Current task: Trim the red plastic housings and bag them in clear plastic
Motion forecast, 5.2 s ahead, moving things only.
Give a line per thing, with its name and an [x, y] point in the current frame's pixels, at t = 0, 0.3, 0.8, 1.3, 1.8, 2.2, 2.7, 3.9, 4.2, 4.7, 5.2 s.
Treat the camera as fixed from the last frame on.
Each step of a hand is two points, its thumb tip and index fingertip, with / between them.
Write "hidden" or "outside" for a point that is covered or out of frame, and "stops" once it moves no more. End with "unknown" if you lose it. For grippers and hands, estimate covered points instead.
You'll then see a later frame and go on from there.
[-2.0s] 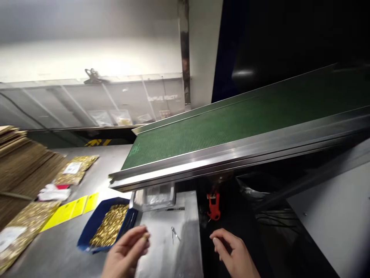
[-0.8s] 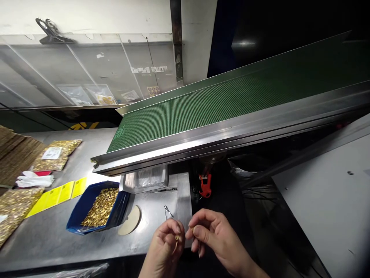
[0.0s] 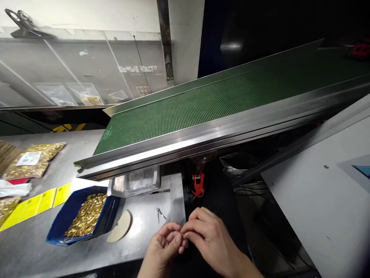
small brass insert: [182, 236] [186, 238] [190, 234] [195, 237] [195, 241] [194, 243] [196, 245] hidden hidden [196, 250] [195, 250]
small brass insert: [187, 235] [188, 237] [193, 233] [197, 236] [197, 241] [196, 242] [198, 245] hidden hidden [197, 252] [197, 251]
left hand: [185, 233]/[180, 232] [189, 236]/[181, 235] [193, 232]/[183, 232] [199, 234]/[187, 235] [200, 240]/[189, 238] [198, 240]/[188, 238] [199, 245]/[189, 239] [200, 250]/[204, 248] [197, 249]/[201, 251] [195, 254]/[197, 253] [192, 256]/[198, 252]
right hand: [185, 234]/[180, 237] [187, 234]/[183, 239] [190, 231]/[190, 236] [195, 234]/[195, 236] [196, 239]/[195, 240] [196, 240]/[195, 240] [196, 245]/[198, 245] [200, 241]/[197, 246] [198, 251]/[194, 248] [199, 253]/[194, 249] [201, 251]/[194, 248]

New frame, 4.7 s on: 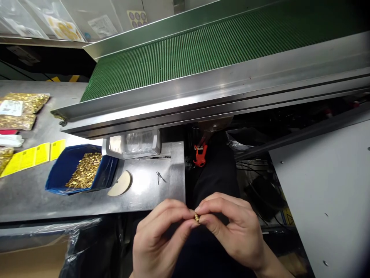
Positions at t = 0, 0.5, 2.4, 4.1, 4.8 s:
small brass insert: [196, 217] [196, 217] hidden hidden [168, 228]
left hand: [195, 220]/[198, 221] [191, 222]/[200, 220] [162, 203]/[162, 201] unknown
right hand: [199, 220]/[195, 216] [203, 220]/[195, 217] [237, 159]/[234, 160] [61, 195]/[68, 186] [181, 218]/[186, 209]

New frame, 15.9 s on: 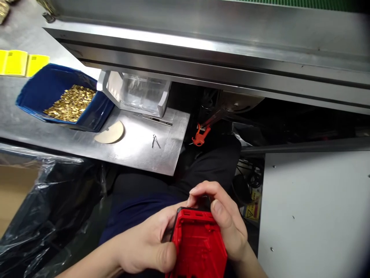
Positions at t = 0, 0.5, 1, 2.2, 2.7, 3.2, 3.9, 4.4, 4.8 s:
red plastic housing: [197, 247] [202, 242] [200, 238] [208, 227] [219, 223] [183, 250] [137, 226] [141, 229] [144, 226]
metal nail clipper: [155, 141] [155, 141] [155, 141] [155, 141] [155, 141] [155, 141] [155, 141] [153, 142] [179, 156]
left hand: [176, 263]/[213, 218] [182, 242]/[212, 206] [180, 232]/[210, 200] [189, 216]/[208, 187] [199, 215]/[213, 185] [157, 233]/[187, 204] [118, 207]/[147, 191] [117, 209]/[151, 185] [122, 231]/[155, 186]
right hand: [213, 202]/[191, 197] [219, 199]/[198, 195] [218, 194]/[202, 200] [218, 178]/[205, 186] [211, 165]/[202, 177] [199, 180]/[188, 188] [171, 161]/[166, 165] [149, 143]/[152, 142] [172, 147]/[172, 153]

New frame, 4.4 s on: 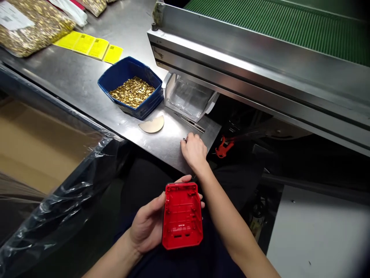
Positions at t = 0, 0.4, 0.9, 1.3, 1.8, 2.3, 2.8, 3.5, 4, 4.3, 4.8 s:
red plastic housing: [183, 215] [187, 214] [192, 212] [192, 214] [192, 216] [192, 216] [192, 218] stops
metal nail clipper: [185, 140] [211, 160] [221, 175] [208, 194] [196, 195] [195, 195] [196, 196] [212, 165] [207, 180] [196, 199] [195, 199]
left hand: [166, 191]/[189, 179] [175, 211]/[191, 181] [192, 207]/[194, 183] [196, 209]/[195, 184] [199, 210]/[197, 186] [200, 208]/[200, 188] [203, 210]/[202, 194] [194, 205]/[198, 193] [194, 212]/[198, 194] [199, 216]/[203, 195] [200, 216]/[202, 196]
right hand: [182, 140]/[185, 140] [210, 150]/[205, 156] [217, 178]/[211, 174] [208, 203]/[203, 188] [199, 201]/[194, 191] [198, 201]/[192, 191] [199, 201]/[191, 191] [208, 171]/[210, 164] [206, 185]/[206, 179] [200, 206]/[195, 199] [199, 205]/[193, 200]

